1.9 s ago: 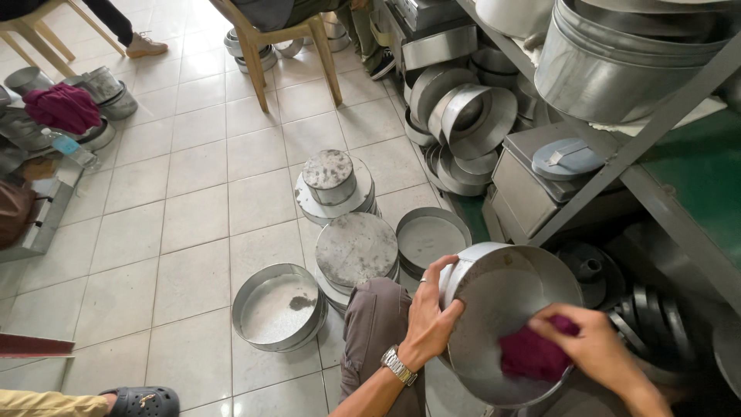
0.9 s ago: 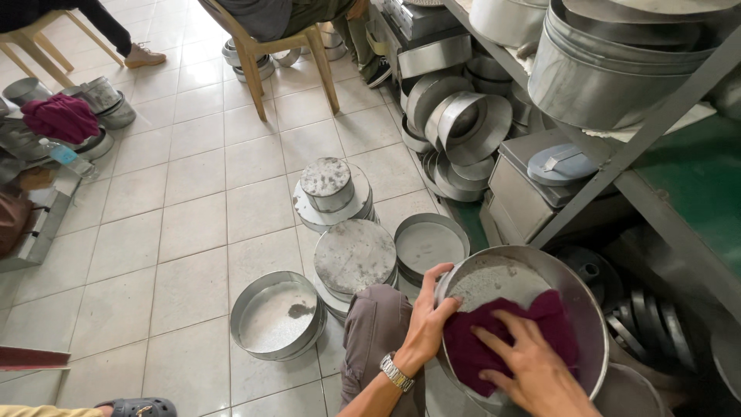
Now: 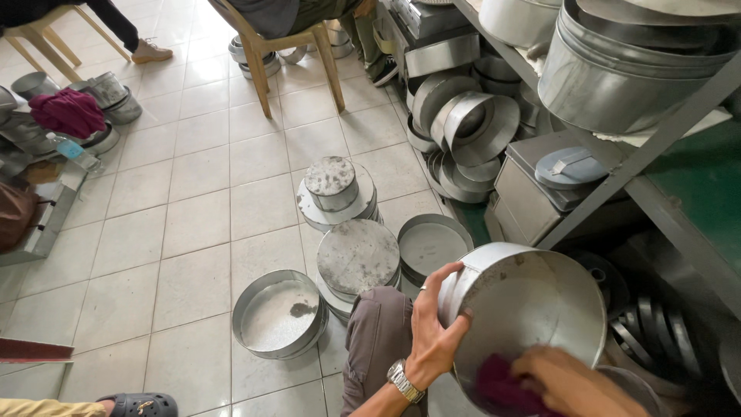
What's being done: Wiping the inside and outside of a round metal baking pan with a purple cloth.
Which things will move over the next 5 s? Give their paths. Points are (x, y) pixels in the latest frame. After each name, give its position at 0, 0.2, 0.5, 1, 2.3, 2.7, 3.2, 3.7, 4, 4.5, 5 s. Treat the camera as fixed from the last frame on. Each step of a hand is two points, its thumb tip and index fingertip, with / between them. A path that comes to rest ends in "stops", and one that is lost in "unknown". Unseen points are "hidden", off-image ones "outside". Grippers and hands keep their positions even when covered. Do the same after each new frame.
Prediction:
large round metal baking pan: (523, 324) (532, 320) (508, 299) (512, 310) (526, 313) (520, 321) (515, 325) (506, 328) (512, 295) (466, 285) (505, 313)
purple cloth: (507, 386) (479, 369) (467, 344) (517, 314) (524, 348) (546, 336) (678, 389) (590, 340) (586, 346) (520, 364) (540, 310)
left hand: (467, 322)/(464, 274) (479, 314)/(468, 269) (476, 288)/(455, 248) (510, 340)/(482, 285) (512, 373)/(501, 281) (492, 376)/(489, 290) (461, 354)/(469, 285) (454, 355)/(467, 287) (455, 298)/(447, 290) (443, 281)/(440, 295) (482, 334)/(494, 334)
right hand: (544, 396)/(513, 378) (469, 373)/(455, 350) (455, 373)/(452, 382) (537, 316)/(526, 303) (521, 345)/(505, 325) (561, 332)/(538, 304) outside (587, 350)/(590, 348) (591, 344)/(623, 316) (529, 392)/(533, 385) (552, 314)/(536, 295)

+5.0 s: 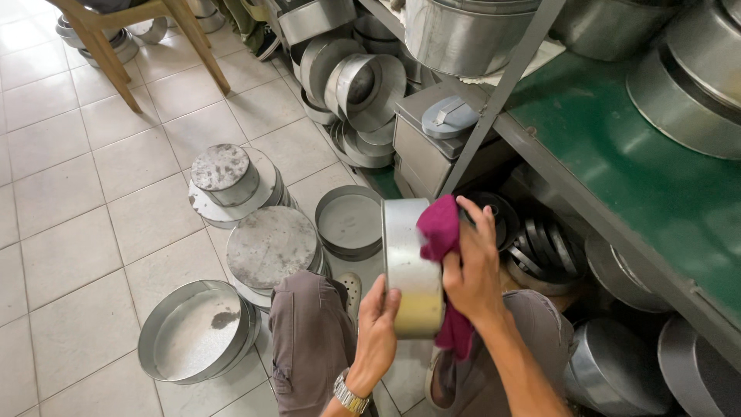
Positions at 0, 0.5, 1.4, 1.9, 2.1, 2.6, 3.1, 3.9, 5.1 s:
large round metal baking pan: (417, 266) (392, 255) (384, 266) (384, 268) (394, 273) (401, 313) (436, 295) (393, 276) outside
purple cloth: (445, 255) (426, 302) (495, 272) (498, 278) (417, 298) (423, 251) (488, 236) hidden outside
left hand: (400, 292)/(412, 288) (335, 285)/(353, 276) (322, 283)/(331, 309) (322, 280)/(338, 293) (345, 284)/(352, 306) (372, 315)/(360, 347) (385, 330)/(402, 331) (280, 292)/(291, 280) outside
right hand: (455, 256)/(439, 242) (432, 348)/(413, 307) (520, 292)/(502, 260) (475, 310)/(485, 304) (402, 352)/(414, 289) (437, 272)/(423, 254) (495, 236)/(481, 238) (494, 279)/(474, 274) outside

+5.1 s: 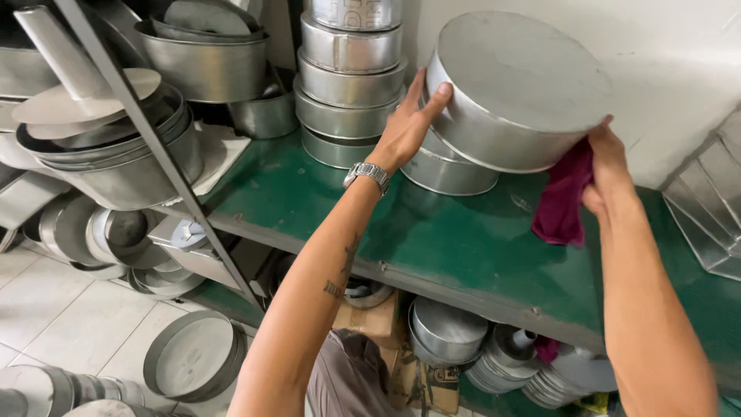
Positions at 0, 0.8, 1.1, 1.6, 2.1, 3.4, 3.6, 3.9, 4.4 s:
large round metal baking pan: (518, 93) (493, 103) (497, 108) (484, 115) (478, 130) (469, 129) stops
purple cloth: (564, 197) (542, 190) (545, 192) (534, 193) (553, 191) (417, 215) (309, 249) (215, 309) (204, 366)
left hand: (446, 92)/(422, 75) (439, 120)/(413, 94) (444, 130)/(416, 97) (438, 138)/(406, 107) (439, 145)/(408, 114) (381, 194)/(382, 193) (289, 207)/(290, 221) (196, 318)/(179, 316) (196, 368)/(186, 349)
right hand: (601, 118)/(578, 122) (579, 121)/(547, 115) (587, 119)/(551, 115) (565, 122)/(544, 120) (588, 136)/(587, 137) (439, 170)/(421, 151) (310, 259)/(303, 202) (256, 248)/(245, 261) (222, 335)/(220, 317)

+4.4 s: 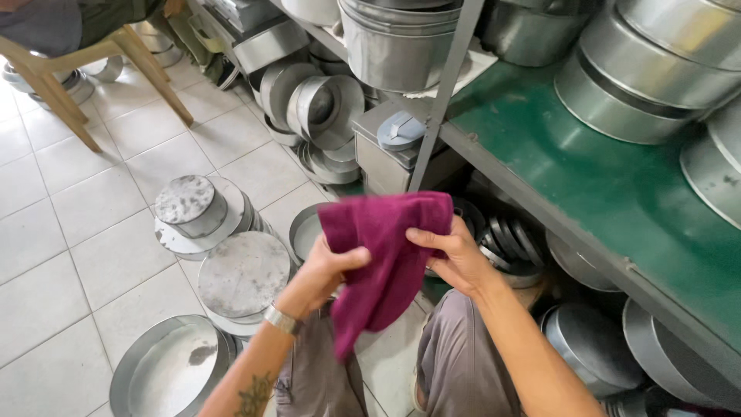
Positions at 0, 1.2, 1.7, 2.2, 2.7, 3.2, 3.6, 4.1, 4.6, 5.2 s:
purple cloth: (382, 257) (315, 286) (296, 281) (291, 233) (262, 214) (238, 216) (270, 212) (392, 208) (402, 218) (388, 227)
small deep round metal pan: (190, 206) (190, 206) (190, 206) (190, 206) (190, 206) (195, 209) (222, 199) (311, 217) (343, 238) (370, 243)
left hand: (380, 257)/(369, 235) (340, 271)/(335, 267) (274, 246)/(267, 230) (201, 254)/(210, 252) (181, 227)/(170, 227) (174, 205)/(160, 213) (188, 206)/(171, 206) (291, 214)/(285, 198) (336, 248)/(330, 231) (356, 223)/(352, 241)
right hand: (408, 240)/(409, 223) (398, 250)/(395, 235) (292, 288)/(292, 266) (298, 224)/(302, 209) (266, 201)/(268, 199) (225, 204)/(219, 198) (262, 195)/(251, 176) (383, 190)/(400, 163) (413, 187)/(414, 199) (388, 225)/(379, 207)

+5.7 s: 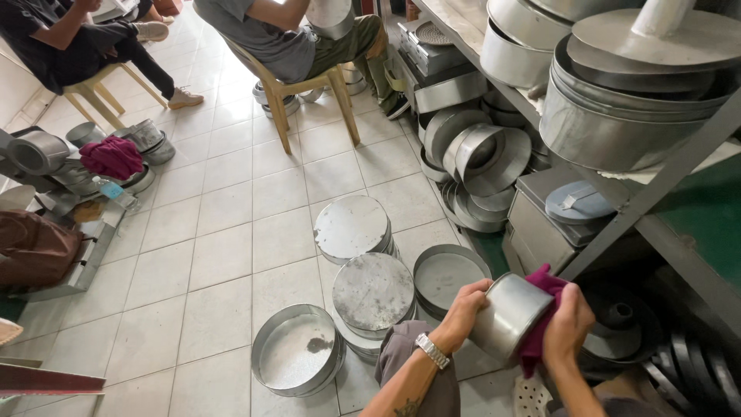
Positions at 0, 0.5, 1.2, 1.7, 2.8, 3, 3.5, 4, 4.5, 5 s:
purple cloth: (541, 310) (538, 301) (508, 284) (532, 304) (547, 357) (545, 346) (509, 363) (517, 334) (534, 336) (521, 343)
small deep round metal pan: (511, 316) (512, 318) (492, 321) (508, 319) (517, 297) (530, 286) (512, 295) (514, 295) (531, 294) (521, 285)
left hand: (487, 310)/(492, 308) (506, 292)/(481, 312) (471, 297)/(479, 306) (481, 324)/(496, 309) (501, 302)/(499, 271) (525, 309)/(506, 262) (504, 303)/(493, 268) (501, 308)/(494, 270) (520, 342)/(502, 263) (516, 329)/(484, 258)
right hand: (573, 294)/(547, 291) (561, 296)/(538, 287) (487, 321)/(480, 306) (558, 289)/(538, 293) (554, 281)/(537, 292) (533, 297)/(529, 296) (501, 361)/(482, 351) (517, 321)/(522, 301) (540, 318)/(550, 305) (513, 334)/(513, 312)

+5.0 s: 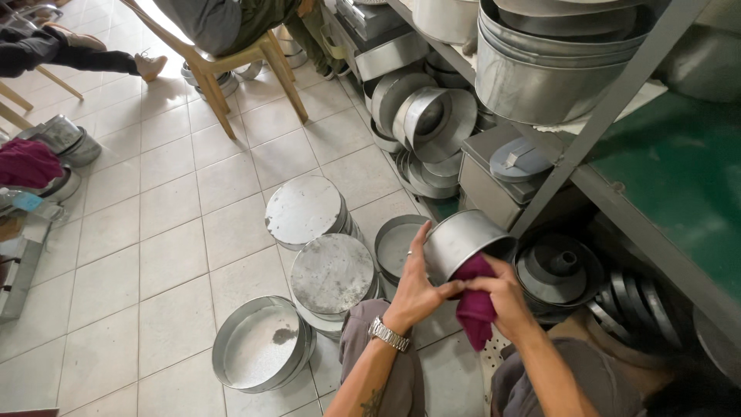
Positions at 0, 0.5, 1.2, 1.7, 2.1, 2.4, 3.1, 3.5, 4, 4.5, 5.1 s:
purple cloth: (475, 301) (476, 284) (455, 313) (471, 274) (455, 317) (451, 292) (444, 317) (495, 310) (460, 255) (482, 261) (465, 242)
small deep round metal pan: (468, 247) (459, 240) (460, 257) (444, 261) (460, 277) (443, 269) (441, 260) (462, 303) (446, 274) stops
left hand: (466, 291)/(430, 224) (459, 288)/(424, 223) (441, 264)/(424, 227) (448, 258)/(430, 236) (450, 270)/(438, 249) (438, 275)/(425, 244) (424, 248)/(417, 234) (467, 284)/(448, 290) (427, 263)/(436, 262) (439, 278)/(445, 254) (429, 266)/(429, 283)
right hand: (466, 294)/(465, 273) (471, 278)/(479, 258) (457, 308)/(431, 286) (482, 275)/(476, 255) (447, 301)/(435, 292) (460, 304)/(448, 288) (445, 332)/(442, 326) (476, 308)/(465, 297) (464, 294)/(447, 265) (485, 278)/(476, 242) (485, 274)/(460, 249)

